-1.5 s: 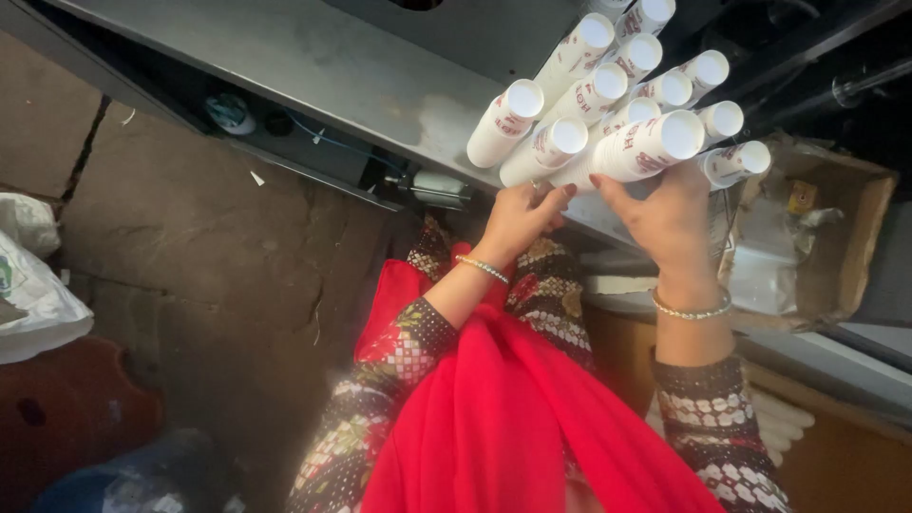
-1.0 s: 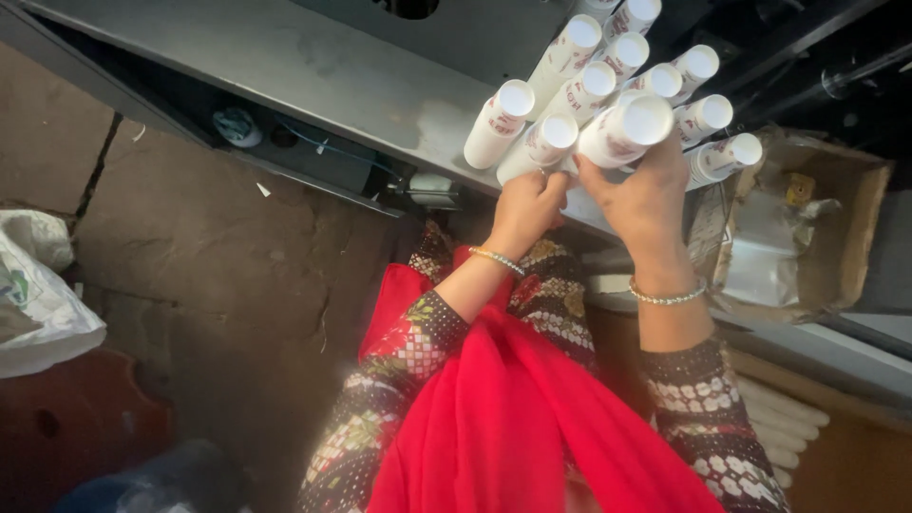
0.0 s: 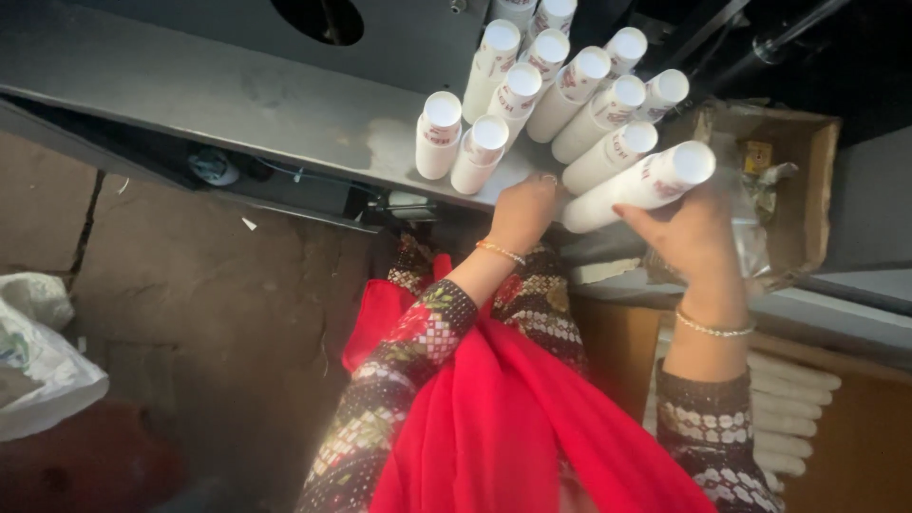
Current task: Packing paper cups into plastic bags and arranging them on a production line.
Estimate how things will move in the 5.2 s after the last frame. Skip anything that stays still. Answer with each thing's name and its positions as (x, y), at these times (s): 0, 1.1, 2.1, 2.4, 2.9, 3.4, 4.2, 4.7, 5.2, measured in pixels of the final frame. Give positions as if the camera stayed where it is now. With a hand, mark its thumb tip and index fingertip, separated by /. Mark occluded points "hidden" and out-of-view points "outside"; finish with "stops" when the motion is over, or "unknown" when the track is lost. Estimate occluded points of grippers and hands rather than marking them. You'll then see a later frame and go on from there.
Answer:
stack of white paper cups: (637, 188) (549, 140) (521, 153) stops
clear plastic bag: hidden hidden hidden (744, 182) (643, 219) (597, 287) (627, 206) (665, 237) (594, 289)
left hand: (561, 188)/(548, 191) (517, 178)/(517, 209) (422, 163)/(393, 140) (399, 157)/(377, 149) (599, 246)/(588, 240) (563, 260)/(566, 263) (567, 285)/(569, 286) (513, 213)/(512, 225) (523, 233)/(531, 217)
right hand: (618, 209)/(655, 167) (529, 172)/(548, 132) (702, 181)/(698, 171) (768, 165)/(765, 160) (653, 229)/(647, 234) (590, 257)/(587, 233) (598, 226)/(591, 222) (738, 266)/(693, 255) (541, 239)/(541, 231)

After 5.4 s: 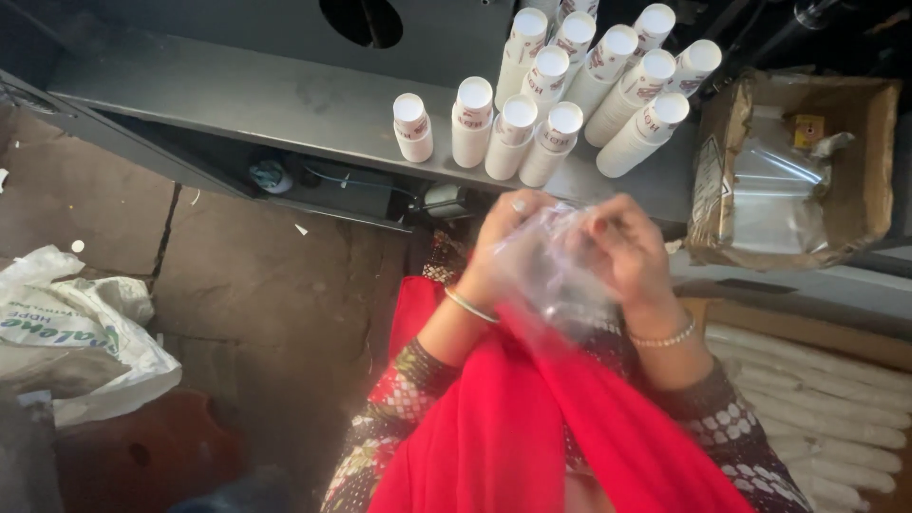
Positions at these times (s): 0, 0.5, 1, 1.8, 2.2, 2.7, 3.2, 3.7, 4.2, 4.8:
stack of white paper cups: (550, 144) (550, 144) (549, 160) (596, 303) (761, 335) (813, 337) hidden hidden hidden hidden
clear plastic bag: (556, 271) (581, 285) (561, 163) (609, 282) (760, 326) (813, 337) hidden hidden hidden hidden
clear plastic bag: hidden hidden hidden hidden hidden hidden hidden (774, 170) (616, 273) (588, 258)
left hand: (544, 211)/(549, 207) (575, 251)/(567, 246) (519, 167)/(520, 170) (612, 280)/(612, 240) (614, 251)/(624, 272) (616, 312)/(633, 325) (620, 264)/(621, 277) (596, 221)/(598, 231) (574, 198)/(596, 220) (554, 205)/(544, 219)
right hand: (599, 222)/(593, 225) (564, 211)/(572, 214) (563, 134)/(554, 136) (672, 175)/(679, 179) (721, 300)/(733, 288) (621, 300)/(628, 279) (806, 127)/(806, 118) (817, 140)/(799, 149) (656, 257)/(638, 255) (620, 257)/(613, 259)

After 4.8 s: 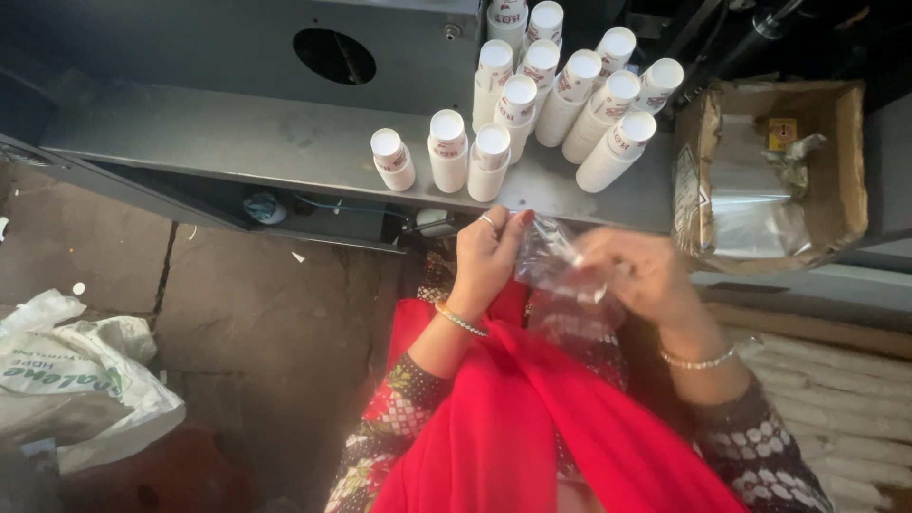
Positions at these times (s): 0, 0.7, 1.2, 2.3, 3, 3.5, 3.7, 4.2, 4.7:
stack of white paper cups: (616, 152) (527, 166) (517, 170) (523, 232) (570, 304) (767, 344) hidden hidden hidden
clear plastic bag: (563, 268) (568, 277) (585, 289) (531, 237) (573, 295) (767, 344) hidden hidden hidden
clear plastic bag: hidden hidden hidden hidden hidden hidden hidden (757, 156) (595, 244)
left hand: (526, 218)/(518, 232) (537, 264)/(547, 249) (533, 248)/(539, 243) (500, 209)/(500, 208) (599, 272)/(592, 255) (581, 221)/(584, 226) (569, 228)/(570, 232) (579, 214)/(582, 220) (561, 205)/(559, 211)
right hand: (589, 266)/(583, 268) (554, 167)/(564, 147) (587, 236)/(577, 246) (536, 183)/(529, 177) (624, 232)/(634, 229) (752, 207)/(757, 212) (726, 147)/(722, 144) (763, 148)/(754, 141) (628, 225)/(621, 223)

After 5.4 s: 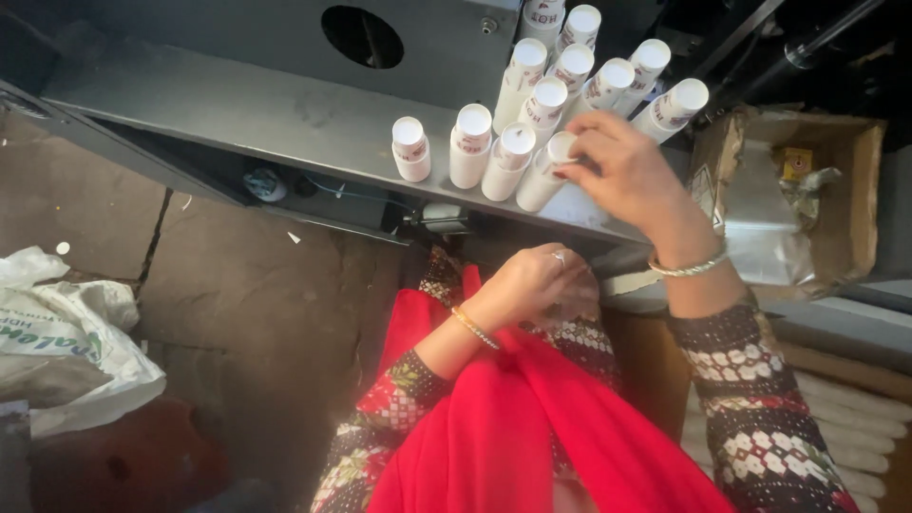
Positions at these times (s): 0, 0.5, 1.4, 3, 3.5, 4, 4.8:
clear plastic bag: (570, 306) (564, 303) (576, 174) hidden hidden hidden hidden
left hand: (572, 275)/(581, 265) (562, 252)/(567, 236) (511, 163)/(517, 160) (596, 224)/(597, 226) (537, 184)/(542, 187) (545, 140)/(552, 151) (561, 239)/(544, 214)
right hand: (559, 174)/(569, 142) (587, 274)/(590, 271) (572, 115)/(577, 113) outside unknown

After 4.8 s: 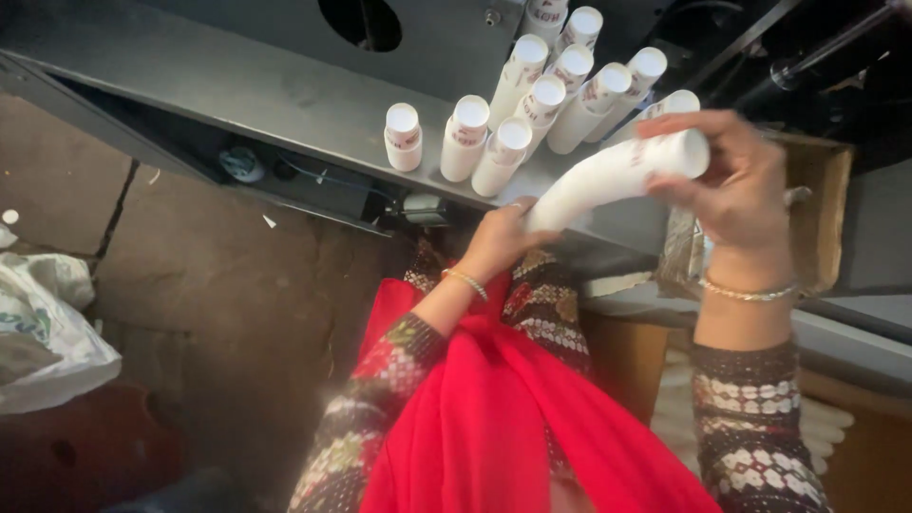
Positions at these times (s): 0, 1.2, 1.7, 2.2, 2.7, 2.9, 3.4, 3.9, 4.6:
short stack of white paper cups: (403, 137) (403, 137) (403, 137) (402, 133) (552, 224) (568, 209) hidden hidden hidden
stack of white paper cups: (606, 174) (568, 160) (544, 156) stops
stack of white paper cups: hidden hidden (675, 113) (673, 195) (650, 203) (608, 188) (597, 173) (596, 170) (585, 173)
left hand: (554, 235)/(537, 208) (532, 187)/(527, 211) (501, 192)/(494, 216) (409, 161)/(388, 140) (546, 246)/(537, 207) (558, 229)/(547, 214) (559, 202)/(548, 217) (570, 195)/(564, 224) (556, 223)/(546, 236)
right hand: (649, 177)/(665, 131) (549, 183)/(564, 144) (609, 155)/(643, 124) (627, 223)/(659, 179) (602, 230)/(625, 188) (580, 215)/(599, 182) (582, 206)/(597, 160) (587, 187)/(611, 150) (686, 185)/(712, 171)

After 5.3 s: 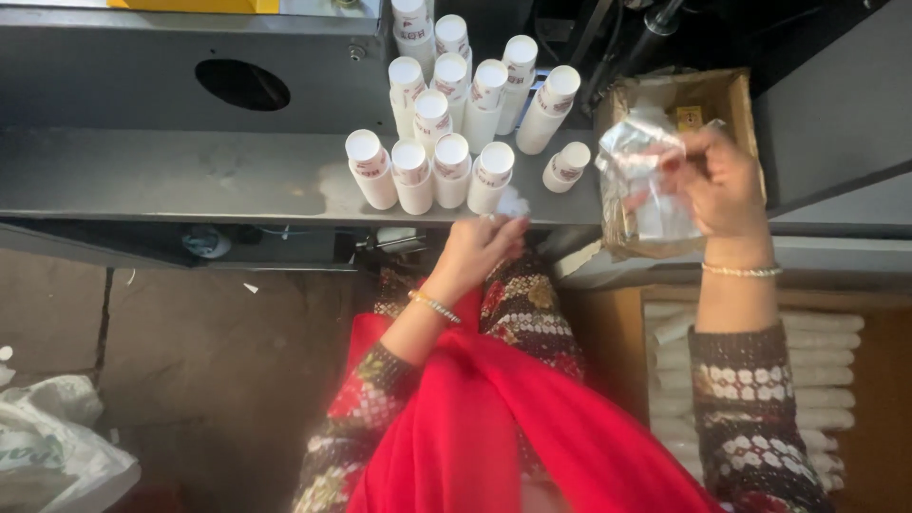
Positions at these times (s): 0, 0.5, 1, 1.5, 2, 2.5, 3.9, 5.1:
stack of white paper cups: (490, 178) (490, 178) (490, 178) (490, 178) (486, 256) (505, 297) hidden hidden
clear plastic bag: (644, 171) (571, 286) (530, 295) (526, 227) (488, 265) (512, 279) hidden hidden
clear plastic bag: hidden hidden hidden hidden hidden hidden (642, 171) (522, 313)
left hand: (519, 224)/(521, 227) (530, 234)/(519, 241) (490, 248)/(496, 259) (469, 214)/(479, 213) (457, 231)/(458, 226) (509, 266)/(517, 248) (520, 218)/(526, 221) (484, 242)/(480, 247)
right hand: (662, 161)/(655, 161) (582, 248)/(564, 249) (516, 243)/(518, 245) (518, 175)/(518, 177) (484, 203)/(484, 199) (533, 203)/(536, 199) (677, 162)/(664, 156) (529, 104)/(548, 91)

